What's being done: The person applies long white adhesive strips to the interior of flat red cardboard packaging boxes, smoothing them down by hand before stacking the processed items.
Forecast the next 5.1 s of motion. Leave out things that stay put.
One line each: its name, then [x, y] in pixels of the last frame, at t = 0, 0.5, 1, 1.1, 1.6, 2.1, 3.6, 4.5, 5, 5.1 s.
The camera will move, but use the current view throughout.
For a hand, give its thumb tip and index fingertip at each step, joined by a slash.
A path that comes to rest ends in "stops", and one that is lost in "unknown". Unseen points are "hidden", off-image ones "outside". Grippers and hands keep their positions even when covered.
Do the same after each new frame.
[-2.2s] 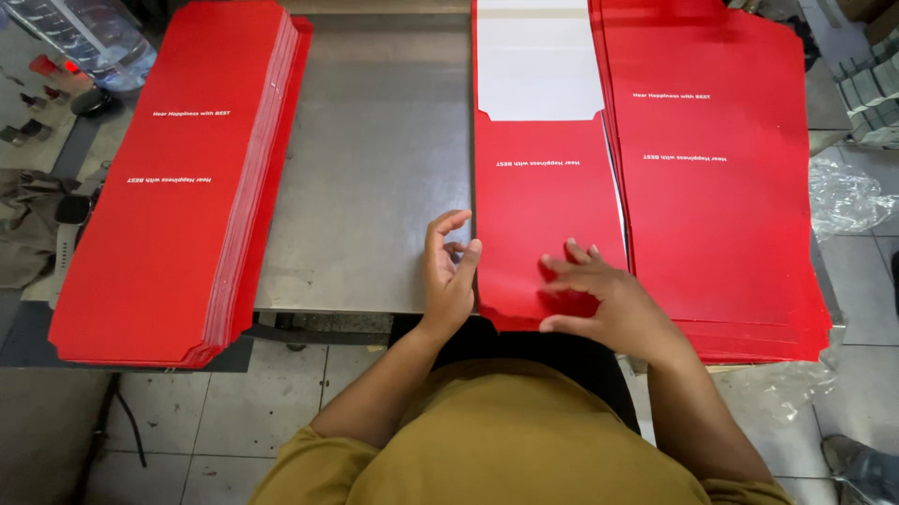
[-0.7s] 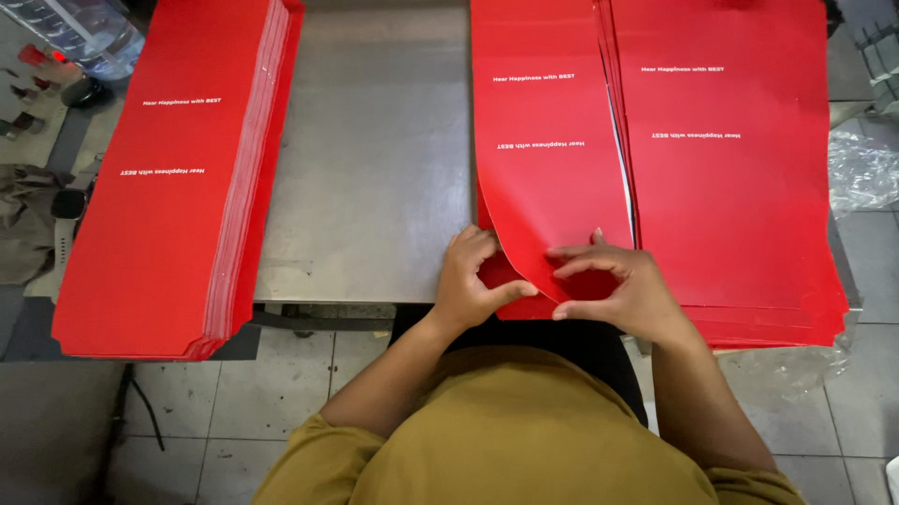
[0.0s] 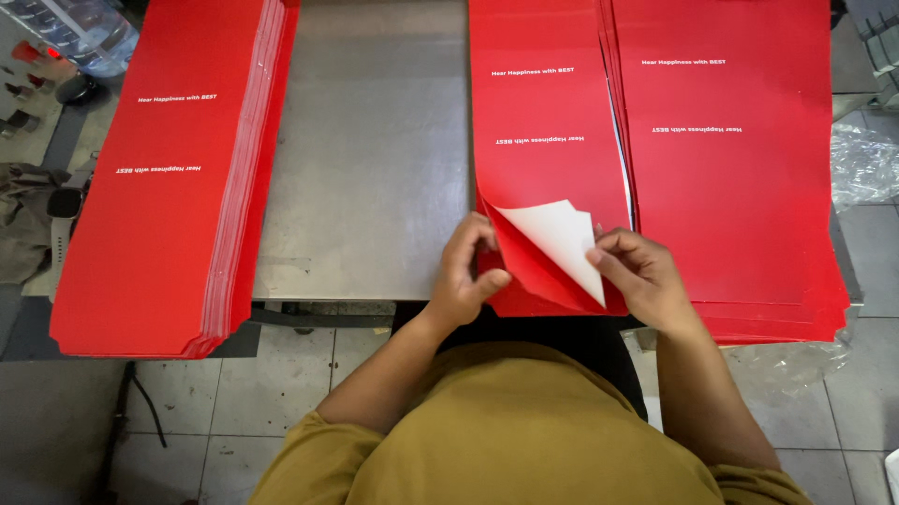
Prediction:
red printed sheet with white back: [541, 115] [542, 116] [542, 152] [543, 151] [539, 149] [555, 146] [547, 135] [545, 144] [537, 139] [536, 136]
left hand: [507, 277]/[496, 251] [480, 222]/[485, 200] [480, 234]/[462, 187] [478, 232]/[465, 186] [467, 218]/[474, 193] [475, 220]/[483, 201] [447, 211]/[452, 181] [472, 219]/[467, 190] [469, 218]/[459, 190] [471, 218]/[458, 189]
right hand: [590, 256]/[585, 255] [541, 305]/[542, 302] [539, 362]/[542, 361] [537, 368]/[543, 362] [558, 384]/[554, 310] [535, 377]/[514, 312] [576, 325]/[545, 298] [549, 346]/[518, 281] [562, 351]/[507, 288] [566, 339]/[512, 295]

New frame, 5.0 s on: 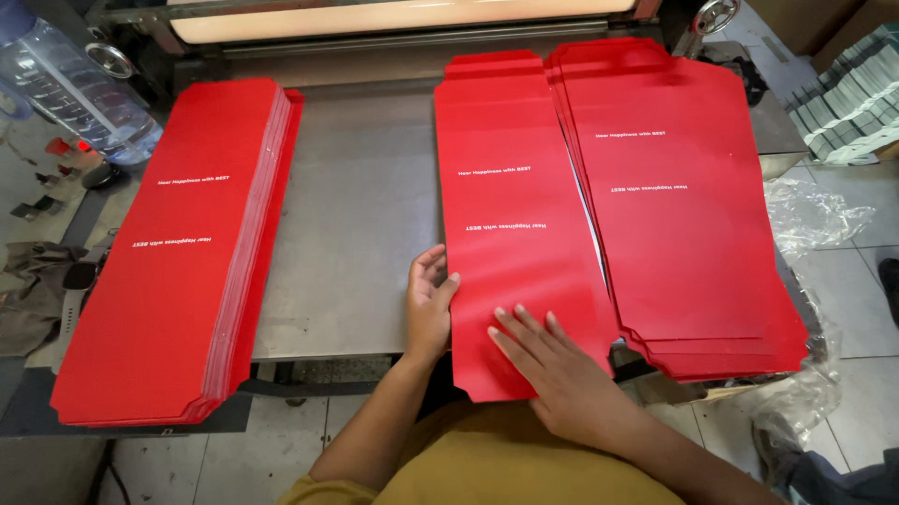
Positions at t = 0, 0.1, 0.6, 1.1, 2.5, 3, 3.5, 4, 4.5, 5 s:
red printed sheet with white back: [507, 205] [506, 203] [580, 233] [541, 190] [517, 211] [533, 201] [530, 184] [528, 169] stops
left hand: [454, 274]/[445, 251] [456, 274]/[444, 250] [434, 266]/[441, 247] [454, 269]/[454, 244] unknown
right hand: [547, 394]/[491, 335] [550, 382]/[496, 342] [655, 316]/[659, 304] [630, 310]/[630, 288] [565, 352]/[564, 371] [567, 343]/[560, 359] [569, 324]/[569, 341] [554, 308]/[538, 297] [560, 298]/[545, 309] [562, 294]/[551, 316]

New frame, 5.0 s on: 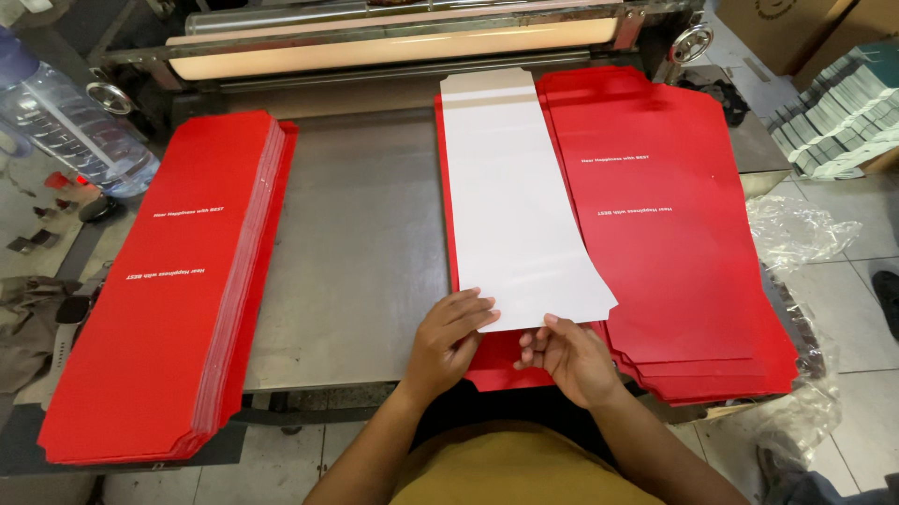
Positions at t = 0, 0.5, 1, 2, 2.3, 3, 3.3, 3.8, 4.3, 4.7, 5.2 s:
red printed sheet with white back: [513, 191] [512, 188] [506, 186] [508, 184] [507, 184] [503, 181] stops
right hand: [552, 316]/[541, 339] [550, 314]/[538, 334] [545, 312]/[533, 330] [542, 314]/[533, 333] [544, 312]/[532, 330] [539, 321]/[531, 304] [540, 320]/[520, 312] [551, 321]/[522, 306] stops

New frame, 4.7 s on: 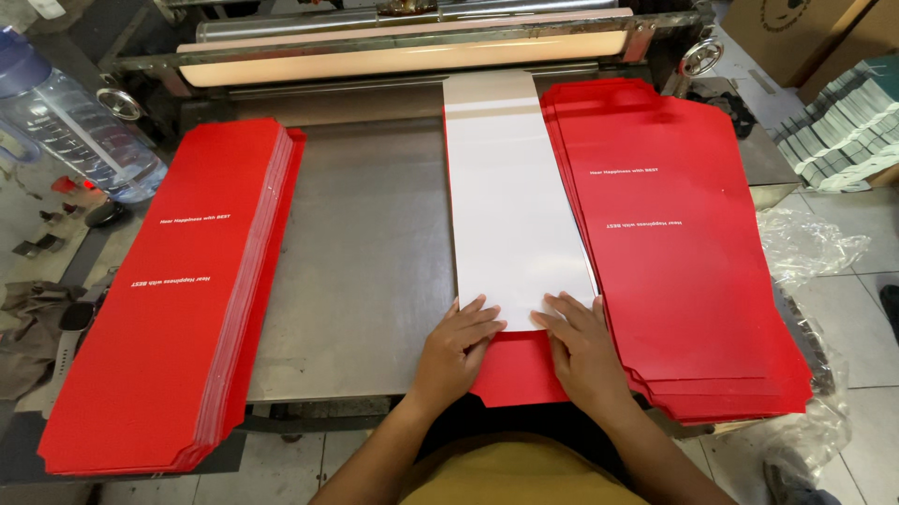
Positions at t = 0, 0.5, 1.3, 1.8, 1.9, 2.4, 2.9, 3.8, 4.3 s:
left hand: [488, 334]/[504, 325] [488, 334]/[505, 323] [491, 332]/[505, 323] outside unknown

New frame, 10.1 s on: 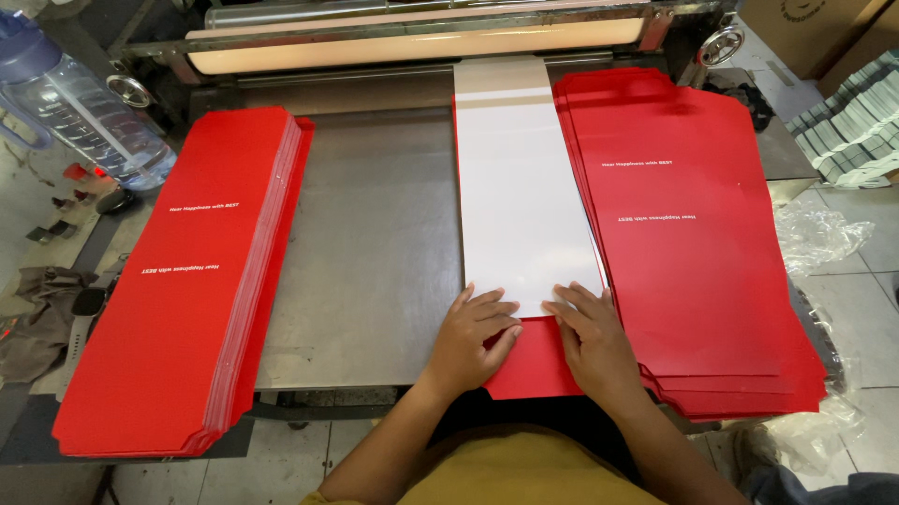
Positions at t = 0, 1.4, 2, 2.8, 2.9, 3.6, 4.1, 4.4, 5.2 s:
red printed sheet with white back: [520, 174] [503, 137] [503, 137] [503, 137] [503, 137] [503, 137] hidden hidden hidden
red printed sheet with white back: [534, 358] [534, 358] [534, 358] [534, 358] [534, 358] [554, 232] [643, 203] [672, 219] [668, 217]
left hand: [520, 327]/[520, 325] [521, 327]/[520, 320] [480, 303]/[478, 281] [473, 299]/[461, 274] [475, 300]/[464, 275] [488, 333]/[482, 324] [532, 425]/[521, 366] [533, 422]/[520, 370] [505, 387]/[504, 389]
right hand: [559, 318]/[543, 307] [556, 318]/[542, 301] [557, 326]/[546, 306] [539, 418]/[531, 325] [541, 417]/[531, 331] [638, 322]/[634, 327] [754, 350]/[708, 317] [765, 378]/[714, 332] [643, 383]/[662, 324]

